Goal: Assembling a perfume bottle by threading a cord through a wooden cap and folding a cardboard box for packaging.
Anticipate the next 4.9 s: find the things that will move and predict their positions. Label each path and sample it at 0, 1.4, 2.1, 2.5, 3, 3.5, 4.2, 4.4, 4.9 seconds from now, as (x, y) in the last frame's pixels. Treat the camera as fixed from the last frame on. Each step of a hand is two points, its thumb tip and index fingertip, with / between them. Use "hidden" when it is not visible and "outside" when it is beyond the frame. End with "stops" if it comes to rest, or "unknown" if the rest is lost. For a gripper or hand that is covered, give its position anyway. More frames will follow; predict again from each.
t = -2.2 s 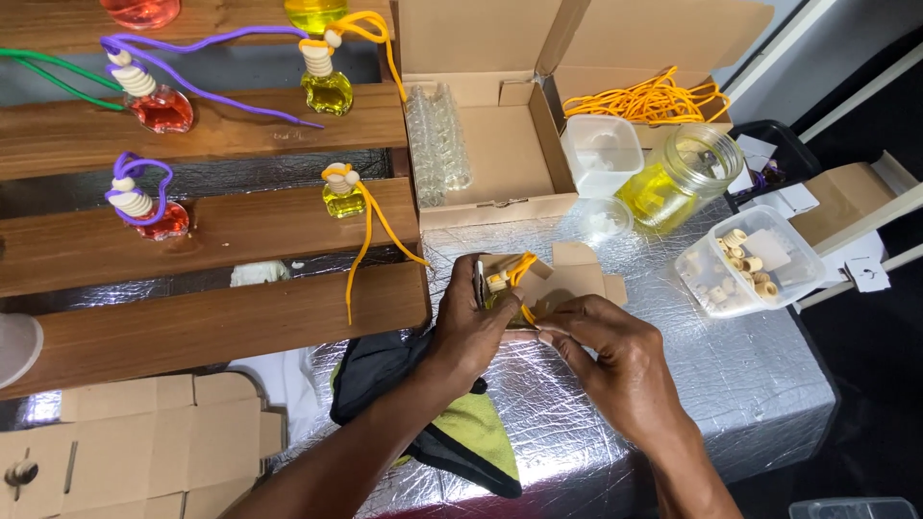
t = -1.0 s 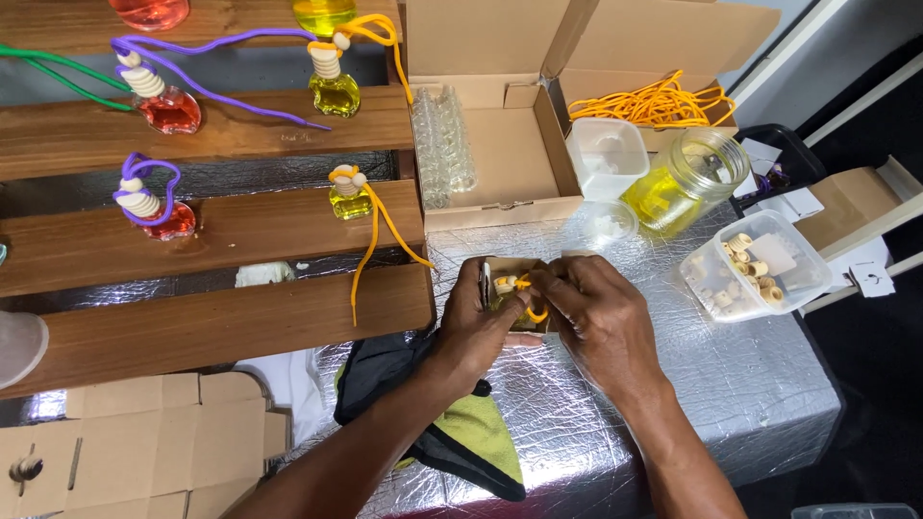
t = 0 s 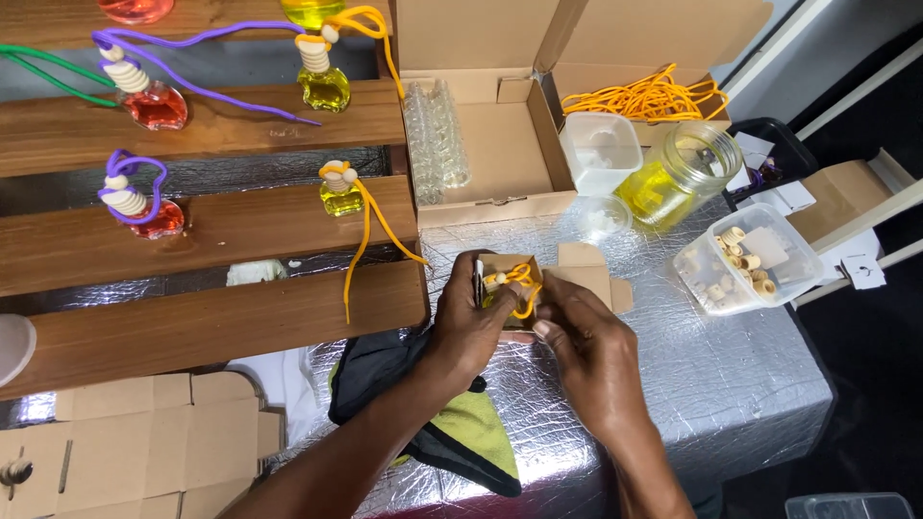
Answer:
small white cardboard box: (512, 294) (510, 297) (510, 297) (512, 298) (509, 297) (514, 297) (523, 307) (526, 310) (534, 308)
left hand: (520, 288)/(504, 263) (528, 289)/(509, 262) (520, 289)/(499, 262) (527, 289)/(503, 265) (526, 291)/(507, 266) (527, 297)/(505, 266) (530, 300)/(514, 275) (523, 311)/(515, 279) (524, 302)/(504, 276)
right hand: (538, 326)/(544, 273) (538, 292)/(540, 281) (535, 291)/(529, 284) (546, 296)/(531, 282) (531, 312)/(542, 275) (527, 305)/(571, 247) (514, 359)/(526, 253) (514, 354)/(522, 268) (524, 357)/(540, 267)

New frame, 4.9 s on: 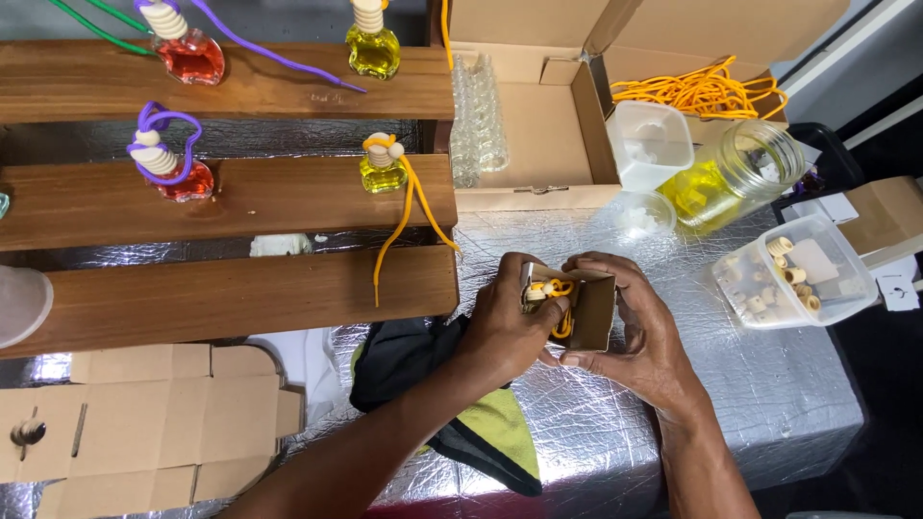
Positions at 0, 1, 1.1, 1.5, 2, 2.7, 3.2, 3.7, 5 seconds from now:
small white cardboard box: (571, 307) (572, 303) (570, 303) (560, 302) (568, 292) (562, 281) stops
left hand: (561, 299)/(539, 270) (560, 300)/(539, 269) (560, 300)/(539, 270) (558, 313)/(548, 271) (600, 324)/(548, 240) (557, 275)/(550, 230) (554, 277)/(535, 225) (549, 275)/(530, 226) (548, 270)/(542, 224)
right hand: (557, 357)/(582, 264) (559, 348)/(586, 258) (559, 350)/(586, 260) (554, 347)/(573, 256) (571, 339)/(586, 251) (591, 307)/(568, 231) (570, 293)/(565, 222) (570, 280)/(560, 219) (580, 275)/(570, 227)

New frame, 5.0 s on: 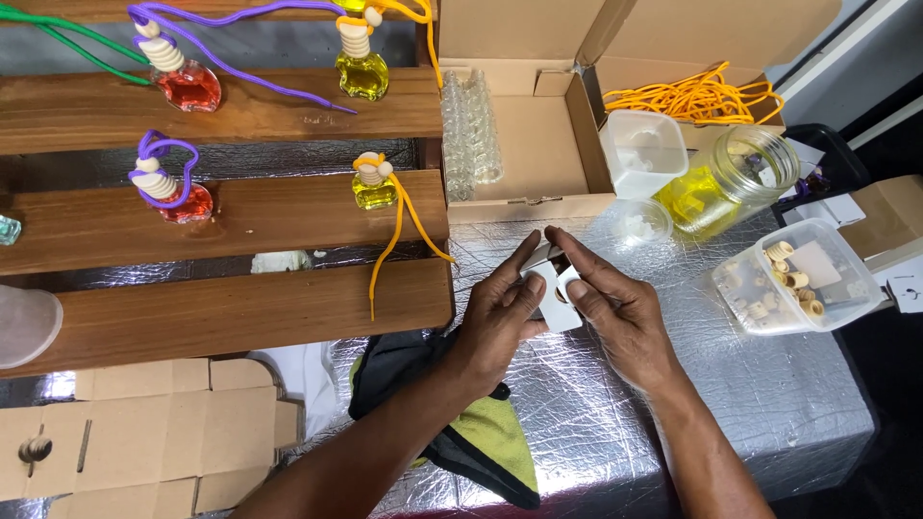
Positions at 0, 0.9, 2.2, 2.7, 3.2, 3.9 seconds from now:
small white cardboard box: (555, 290) (553, 292) (552, 292) (544, 284) (565, 284) (731, 269)
left hand: (540, 279)/(536, 233) (533, 279)/(542, 236) (541, 279)/(536, 233) (532, 278)/(524, 239) (538, 269)/(545, 250) (596, 340)/(584, 260)
right hand: (572, 284)/(561, 236) (575, 282)/(557, 235) (571, 292)/(557, 238) (527, 318)/(542, 234) (571, 284)/(607, 215) (741, 283)/(733, 253)

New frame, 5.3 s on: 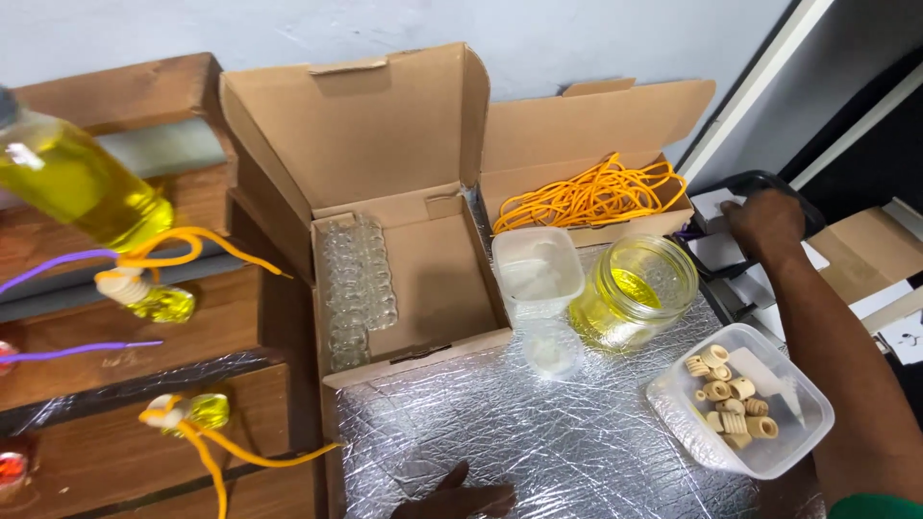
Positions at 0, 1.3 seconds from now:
small white cardboard box: (717, 211) (731, 320)
left hand: (507, 491)/(485, 479) outside
right hand: (721, 203)/(746, 221) (430, 429)/(422, 441)

